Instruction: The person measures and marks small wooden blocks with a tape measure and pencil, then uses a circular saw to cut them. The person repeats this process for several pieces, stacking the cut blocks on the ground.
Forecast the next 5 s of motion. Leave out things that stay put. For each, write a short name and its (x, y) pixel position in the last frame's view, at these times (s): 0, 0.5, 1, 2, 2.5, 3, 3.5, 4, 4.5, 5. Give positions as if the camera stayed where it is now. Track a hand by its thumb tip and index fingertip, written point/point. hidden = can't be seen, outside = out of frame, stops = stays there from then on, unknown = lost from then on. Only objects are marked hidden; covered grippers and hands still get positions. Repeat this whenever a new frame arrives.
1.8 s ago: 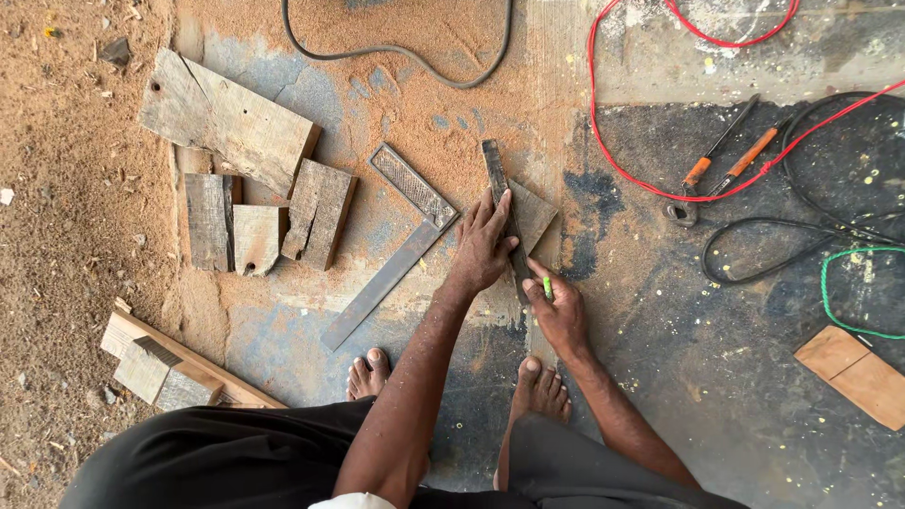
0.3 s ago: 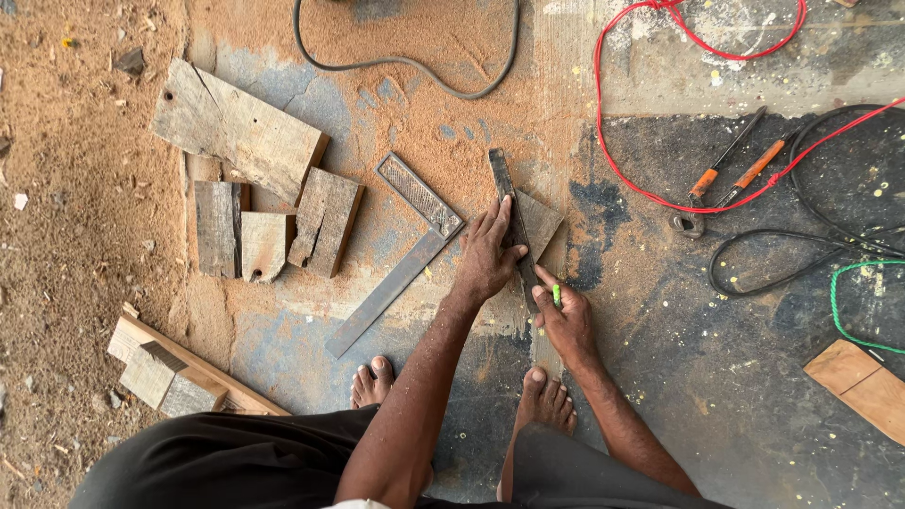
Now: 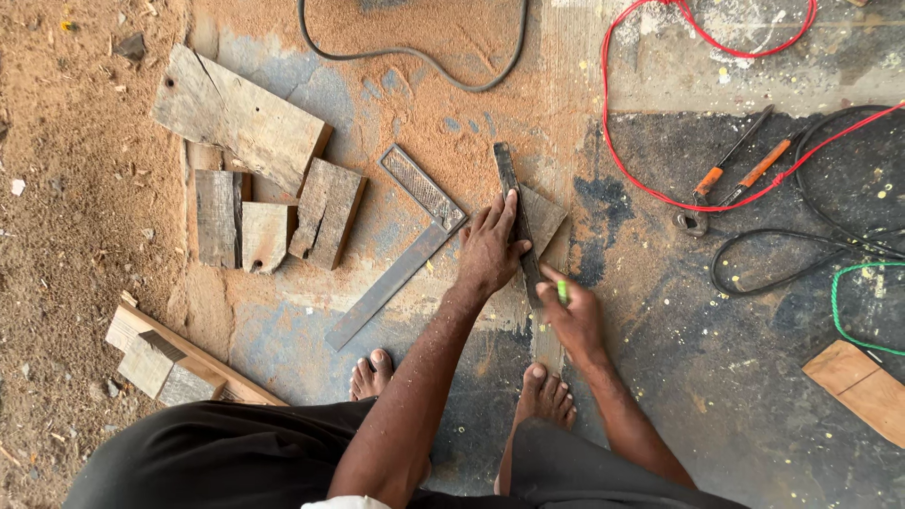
green pen: (563, 293) (590, 241) (567, 248) (585, 240) (570, 286) (565, 288) (567, 290) (566, 289) (566, 288) (626, 261)
thin wooden strip: (518, 226) (521, 223) (521, 220) (471, 210) (520, 217) (528, 221) stops
left hand: (534, 242)/(515, 182) (537, 242)/(519, 181) (540, 241)/(520, 181) (505, 243)/(505, 247) (539, 256)/(530, 262) (541, 250)/(526, 194) stops
right hand: (550, 285)/(551, 271) (577, 242)/(577, 230) (555, 243)/(552, 235) (569, 252)/(599, 200) (553, 283)/(561, 268) (538, 291)/(545, 264) (540, 292)/(546, 266) (541, 290)/(545, 265) (542, 289)/(547, 264) (616, 248)/(597, 252)

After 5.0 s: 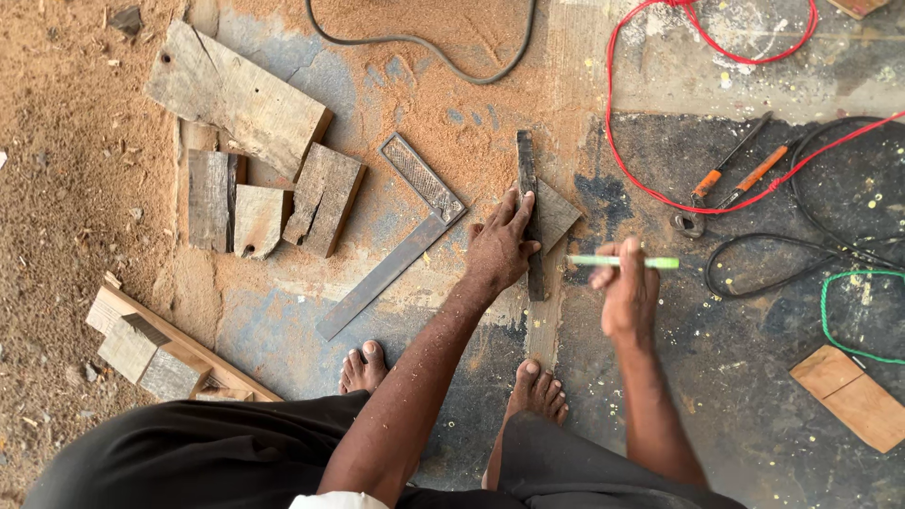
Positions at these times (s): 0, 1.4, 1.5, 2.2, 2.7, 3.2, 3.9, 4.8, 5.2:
green pen: (622, 262) (613, 210) (576, 248) (504, 273) (548, 308) (535, 239) (576, 212) (828, 366) (722, 335)
thin wooden strip: (532, 215) (530, 209) (529, 207) (301, 243) (292, 239) stops
metal try square: (426, 233) (426, 233) (426, 233) (426, 233) (408, 258) (390, 284) (398, 273) (401, 263) (401, 263)
square weathered wood block: (546, 216) (546, 216) (546, 216) (546, 216) (546, 216) (549, 208) (559, 207) (662, 281) (662, 281)
reddish wood block with saw slot: (848, 397) (848, 397) (848, 397) (848, 397) (848, 397) (848, 397) (848, 397) (803, 370) (698, 342)
left hand: (536, 249)/(529, 194) (552, 237)/(543, 177) (552, 231)/(542, 172) (297, 186)/(291, 188) (400, 274)/(382, 268) (384, 300)/(361, 274) (398, 291)/(383, 265) (203, 373)/(183, 376) (202, 384)/(169, 440)
right hand: (612, 248)/(593, 252) (585, 230)/(584, 238) (563, 250)/(569, 256) (485, 283)/(487, 278) (533, 322)/(563, 299) (527, 270)/(565, 215) (546, 249)/(612, 178) (780, 398)/(826, 341) unknown

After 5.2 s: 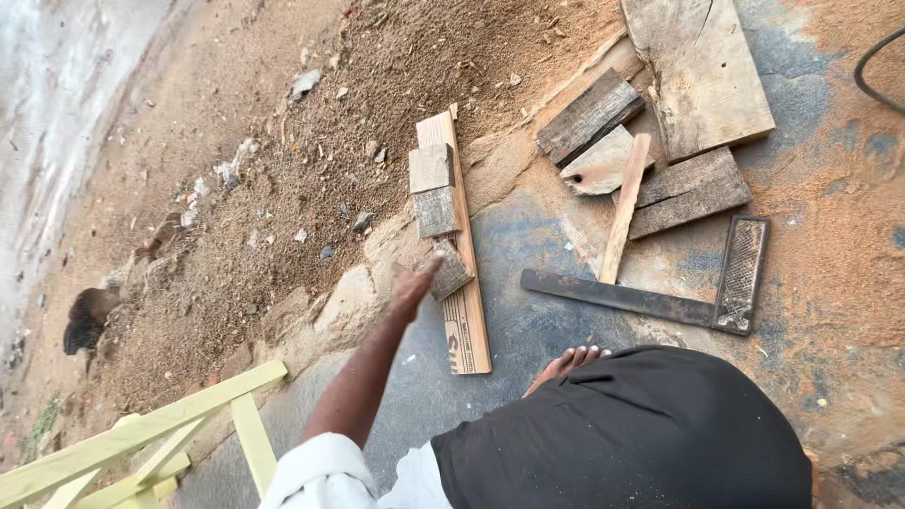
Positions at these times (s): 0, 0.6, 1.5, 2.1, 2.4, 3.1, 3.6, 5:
green pen: outside (788, 500) (761, 508) (775, 503) outside outside outside (775, 452)
reddish wood block with saw slot: outside (779, 488) (782, 508) outside outside outside outside (847, 380)
square weathered wood block: (447, 270) (430, 207) (416, 196) (584, 312) (765, 353) (862, 379) (868, 403) (828, 390)
square gray wood block: (436, 212) (433, 201) (430, 202) (616, 334) (639, 339) (720, 360) stops
square pale wood block: (430, 168) (430, 168) (437, 207) (587, 340) hidden hidden hidden hidden
left hand: (446, 254)/(388, 263) (463, 199)/(401, 194) (429, 193)/(443, 180) (621, 326)/(590, 296) (840, 384)/(778, 343) (842, 408)/(887, 358) (842, 394)/(904, 383) (820, 326)/(818, 298)

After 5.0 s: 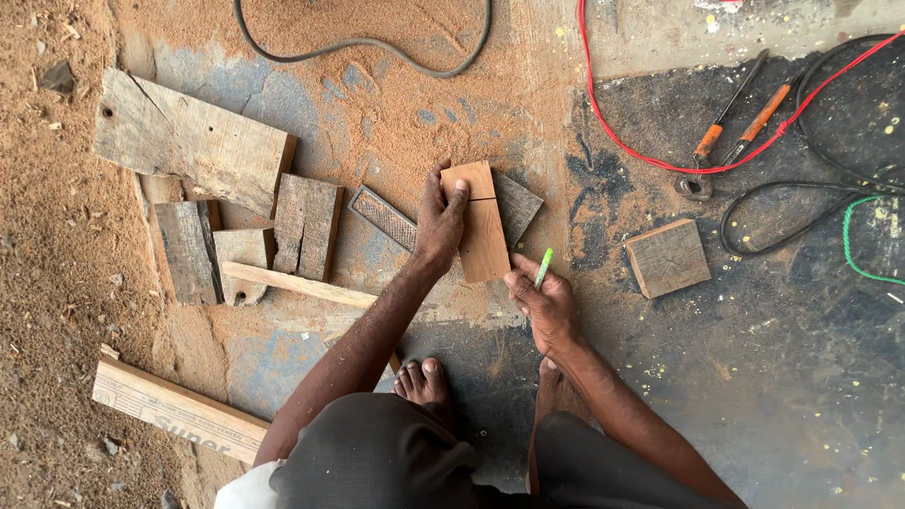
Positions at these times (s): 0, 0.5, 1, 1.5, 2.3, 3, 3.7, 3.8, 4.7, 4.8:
green pen: (543, 270) (540, 272) (540, 269) (540, 270) (586, 239) (535, 201) (544, 220) (539, 234) (534, 265) (532, 264)
reddish wood block with saw slot: (477, 222) (476, 222) (477, 221) (478, 220) (481, 218) (481, 217) (430, 228) (432, 234) (478, 218) (477, 217)
left hand: (462, 179)/(448, 158) (459, 182)/(450, 160) (462, 177)/(452, 156) (468, 177)/(453, 156) (491, 185)/(444, 154) (494, 182)/(444, 154) (408, 177)/(400, 165) (409, 186)/(398, 174) (461, 170)/(449, 153) (460, 171)/(448, 155)
right hand: (508, 279)/(508, 256) (510, 281)/(513, 259) (509, 279)/(511, 255) (508, 280)/(513, 257) (572, 242)/(571, 227) (531, 212)/(532, 210) (540, 240)/(563, 181) (519, 238)/(564, 174) (510, 278)/(511, 257) (508, 276)/(506, 256)

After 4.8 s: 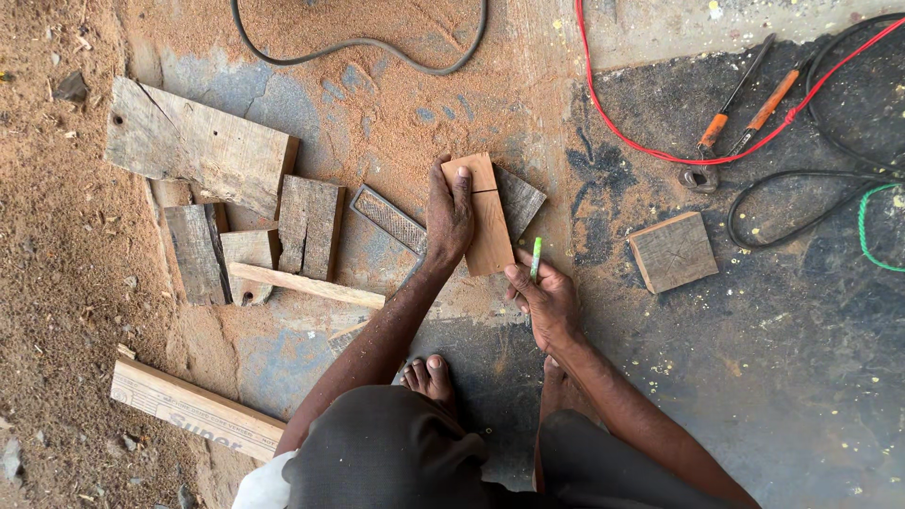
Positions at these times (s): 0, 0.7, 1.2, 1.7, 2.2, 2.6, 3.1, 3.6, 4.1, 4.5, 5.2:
green pen: (536, 260) (532, 261) (531, 262) (543, 269) (537, 227) (533, 185) (572, 207) (652, 221) (548, 349) (586, 344) (662, 320)
reddish wood block with saw slot: (479, 213) (481, 214) (481, 212) (482, 211) (485, 211) (485, 210) (458, 211) (324, 282) (501, 330) (541, 336) (613, 273)
square weathered wood block: (511, 202) (511, 202) (511, 202) (511, 202) (511, 202) (511, 202) (511, 202) (643, 203) (653, 198) stops
square gray wood block: (346, 341) (346, 341) (346, 341) (346, 341) (346, 341) (346, 341) (346, 341) (346, 341) (372, 366) (362, 355) (492, 173)
left hand: (461, 167)/(449, 152) (466, 165)/(450, 151) (470, 164)/(450, 153) (472, 161)/(452, 150) (474, 160)/(453, 149) (474, 161)/(456, 154) (435, 155)/(438, 150) (287, 236)/(308, 232) (403, 313)/(367, 284) (414, 355)/(376, 303) (439, 181)/(409, 144)
right hand: (512, 272)/(510, 252) (513, 272)/(512, 254) (512, 272)/(509, 255) (536, 272)/(525, 268) (529, 228)/(527, 213) (534, 191)/(528, 187) (546, 223)/(565, 183) (626, 242)/(674, 194) (513, 367)/(522, 306) (555, 358)/(561, 308) (624, 314)/(636, 272)

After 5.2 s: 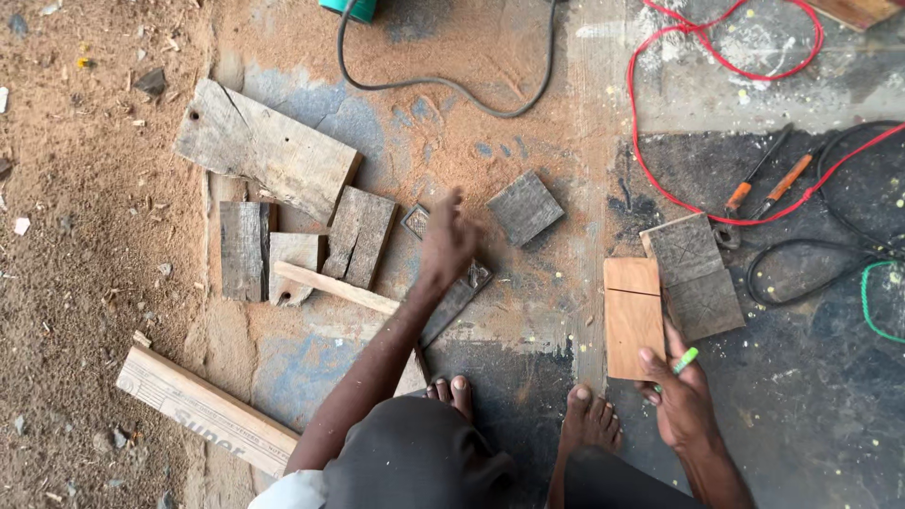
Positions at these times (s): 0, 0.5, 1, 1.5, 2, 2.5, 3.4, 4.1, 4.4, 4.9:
green pen: (679, 366) (553, 302) (568, 287) (568, 288) (566, 287) (566, 287) (619, 262) (547, 200) (574, 222) (566, 245)
reddish wood block with saw slot: (633, 318) (509, 254) (509, 229) (508, 231) (506, 231) (504, 232) (504, 232) (505, 231) (506, 231) (462, 246)
left hand: (480, 215)/(456, 179) (502, 210)/(491, 216) (503, 185)/(488, 190) (500, 187)/(488, 191) (495, 187)/(485, 193) (492, 190)/(481, 196) (496, 189)/(478, 195) (500, 184)/(481, 193) (502, 183)/(483, 193) (445, 194)/(443, 208)
right hand: (645, 357)/(653, 320) (528, 304)/(545, 263) (530, 282)/(542, 260) (534, 282)/(542, 261) (533, 281)/(541, 259) (532, 282)/(538, 260) (622, 254)/(600, 255) (538, 201)/(538, 205) (571, 221)/(570, 223) (542, 251)/(571, 194)

